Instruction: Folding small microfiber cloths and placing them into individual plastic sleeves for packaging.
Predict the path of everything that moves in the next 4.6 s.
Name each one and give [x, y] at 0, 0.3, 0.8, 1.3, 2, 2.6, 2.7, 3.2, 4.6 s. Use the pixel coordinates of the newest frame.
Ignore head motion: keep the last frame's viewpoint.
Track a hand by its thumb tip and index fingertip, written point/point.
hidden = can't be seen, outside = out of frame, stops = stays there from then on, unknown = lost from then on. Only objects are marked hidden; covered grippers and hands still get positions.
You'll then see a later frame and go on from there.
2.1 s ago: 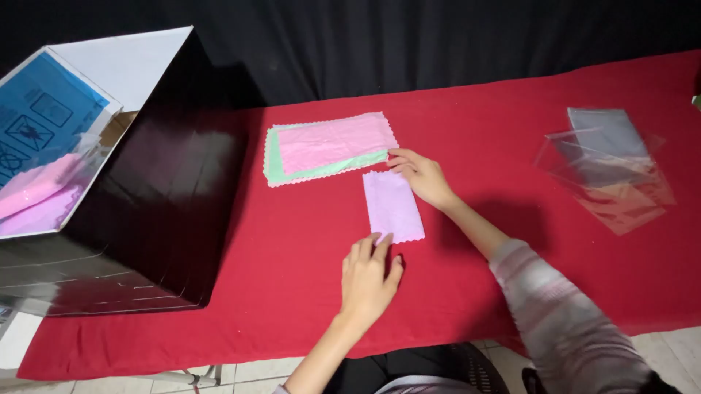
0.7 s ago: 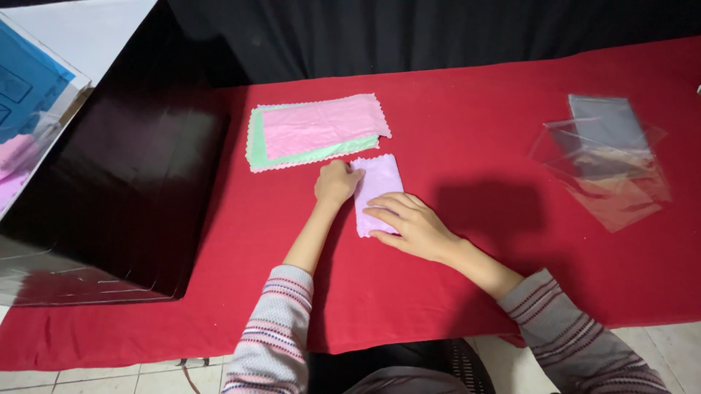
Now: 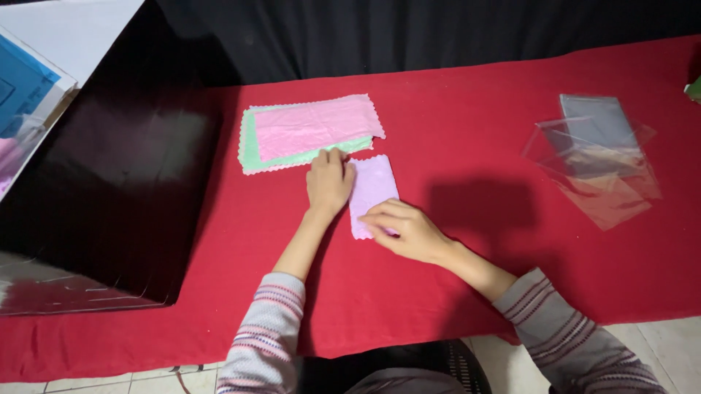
lilac microfiber cloth: [373, 197] [374, 196] [374, 199] [374, 200] [373, 202] [372, 200] [372, 200] [372, 200] [377, 151]
left hand: [351, 167]/[345, 160] [405, 232]/[404, 196] [397, 261]/[392, 220] [377, 243]/[375, 211] [345, 197]/[351, 173] [346, 182]/[357, 172] [348, 184]/[358, 171] [386, 186]/[398, 177] [355, 125]/[356, 113]
right hand: [370, 227]/[363, 223] [425, 172]/[407, 159] [396, 190]/[373, 177] [381, 192]/[355, 182] [377, 184]/[360, 163] [368, 242]/[347, 212] [366, 259]/[345, 226] [365, 274]/[346, 234] [392, 129]/[392, 113]

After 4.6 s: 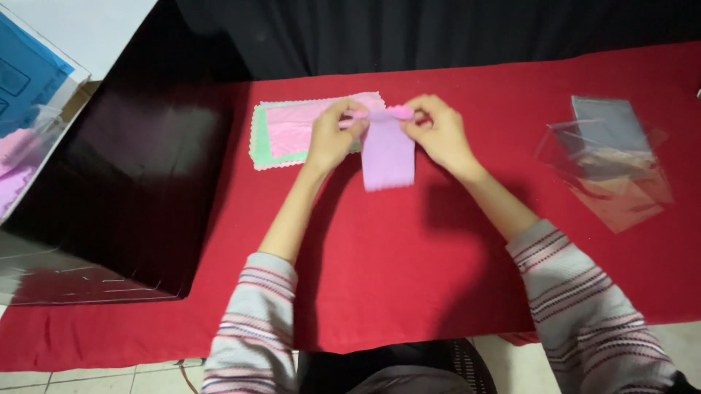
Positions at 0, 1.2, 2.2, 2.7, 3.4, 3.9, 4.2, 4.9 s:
lilac microfiber cloth: [387, 146] [392, 189] [392, 188] [393, 186] [385, 190] [388, 190] stops
left hand: [365, 120]/[366, 108] [381, 201]/[378, 198] [379, 183]/[364, 189] [384, 185]/[372, 162] [404, 208]/[384, 179] [363, 189]/[355, 201] [368, 195]/[361, 203] [394, 202]/[389, 169]
right hand: [402, 125]/[403, 108] [410, 199]/[412, 197] [407, 188]/[415, 165] [407, 189]/[403, 161] [390, 212]/[386, 181] [417, 189]/[419, 185] [416, 189]/[416, 185] [399, 203]/[392, 169]

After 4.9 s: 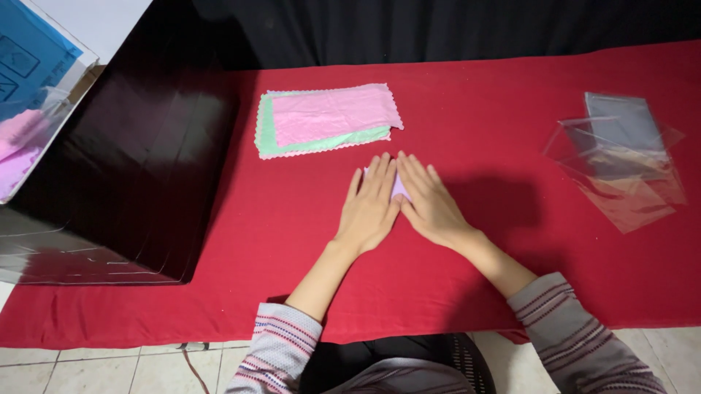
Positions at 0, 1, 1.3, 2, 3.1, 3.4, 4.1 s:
clear plastic sleeve: hidden hidden hidden hidden hidden [605, 174] [428, 162]
left hand: [397, 196]/[393, 163] [374, 179]/[375, 175] [375, 175]/[372, 179] [399, 201]/[388, 171] [373, 187]/[361, 171] [372, 188]/[360, 172] [386, 179]/[390, 158]
right hand: [402, 197]/[397, 163] [412, 181]/[409, 159] [414, 176]/[422, 152] [399, 207]/[390, 176] [569, 141]/[587, 121] [558, 160]/[578, 161] [442, 175]/[425, 177]

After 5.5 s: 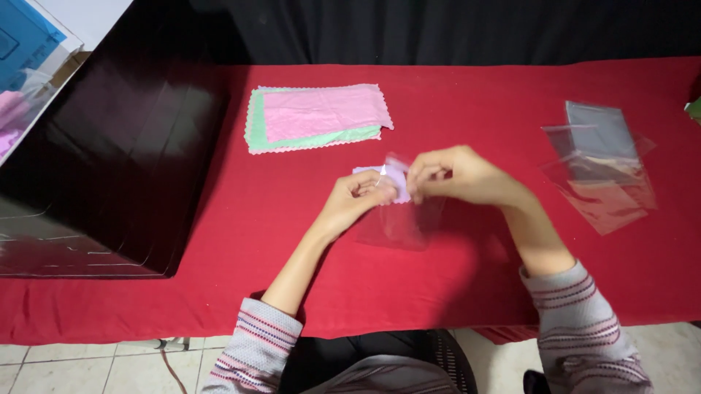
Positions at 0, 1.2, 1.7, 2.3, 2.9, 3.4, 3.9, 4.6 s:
clear plastic sleeve: [399, 205] [342, 164] [337, 170] [323, 169] [322, 159] [322, 160] [318, 160] [346, 163]
left hand: [393, 194]/[396, 186] [319, 151]/[319, 124] [311, 148]/[319, 127] [310, 146]/[305, 118] [307, 147]/[297, 122] [301, 144]/[295, 123] [299, 143]/[294, 121] [336, 150]/[355, 134]
right hand: [413, 192]/[408, 192] [391, 193]/[361, 173] [357, 194]/[338, 167] [335, 197]/[320, 162] [357, 207]/[334, 181] [389, 183]/[405, 165] [401, 183]/[398, 169] [395, 173]/[391, 158]

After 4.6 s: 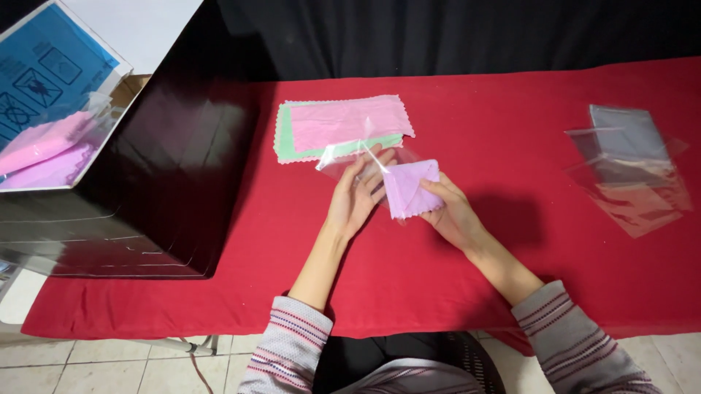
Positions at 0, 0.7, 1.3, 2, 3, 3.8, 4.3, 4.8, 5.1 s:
lilac microfiber cloth: [413, 188] [408, 197] [411, 198] [417, 193] [410, 182] [389, 186] [382, 177] [367, 182] [366, 182]
clear plastic sleeve: [370, 171] [373, 177] [375, 175] [392, 175] [383, 156] [378, 176] [373, 171] [362, 183] [363, 182]
left hand: [361, 159]/[378, 143] [382, 176]/[385, 147] [387, 178]/[393, 149] [389, 181]/[387, 156] [389, 180]/[373, 147] [332, 157]/[368, 147] [341, 156]/[364, 142] [316, 160]/[366, 141] [315, 163]/[360, 139]
right hand: [417, 180]/[412, 165] [416, 184]/[412, 171] [414, 187]/[417, 170] [421, 181]/[426, 165] [414, 189]/[415, 172] [398, 210]/[391, 195] [384, 222]/[372, 189] [375, 234]/[365, 196] [366, 246]/[361, 196]

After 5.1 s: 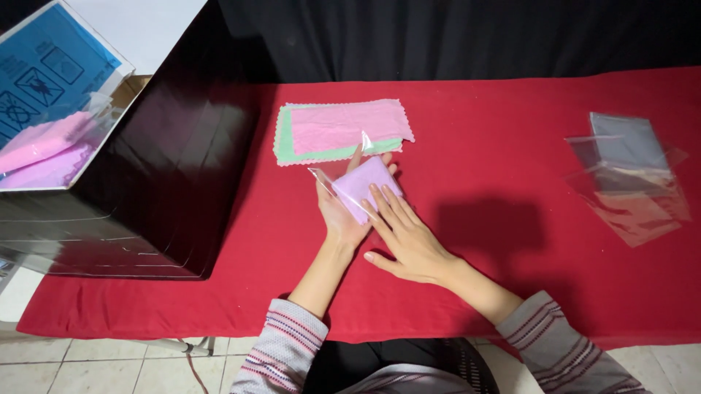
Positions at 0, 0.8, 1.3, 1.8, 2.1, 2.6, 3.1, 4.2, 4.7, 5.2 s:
lilac microfiber cloth: [367, 189] [371, 187] [376, 184] [361, 177] [386, 190] [405, 203] [404, 197] [383, 190] [355, 176] [373, 182]
clear plastic sleeve: [364, 188] [376, 196] [384, 201] [371, 193] [392, 210] [407, 223] [407, 216] [390, 210] [370, 194] [385, 201]
left hand: [316, 168]/[361, 145] [319, 168]/[360, 144] [343, 166]/[364, 142] [350, 169]/[345, 140] [377, 168]/[393, 161] [375, 176]/[389, 175] [373, 175]/[387, 168] [371, 166]/[391, 167] [327, 159]/[358, 152] [350, 156]/[378, 155]
right hand: [365, 252]/[361, 202] [365, 251]/[362, 201] [364, 250]/[365, 199] [381, 242]/[370, 215] [433, 177]/[429, 165] [431, 180]/[425, 175] [432, 173]/[425, 173] [413, 184]/[411, 175] [380, 238]/[370, 209] [369, 249]/[367, 198]

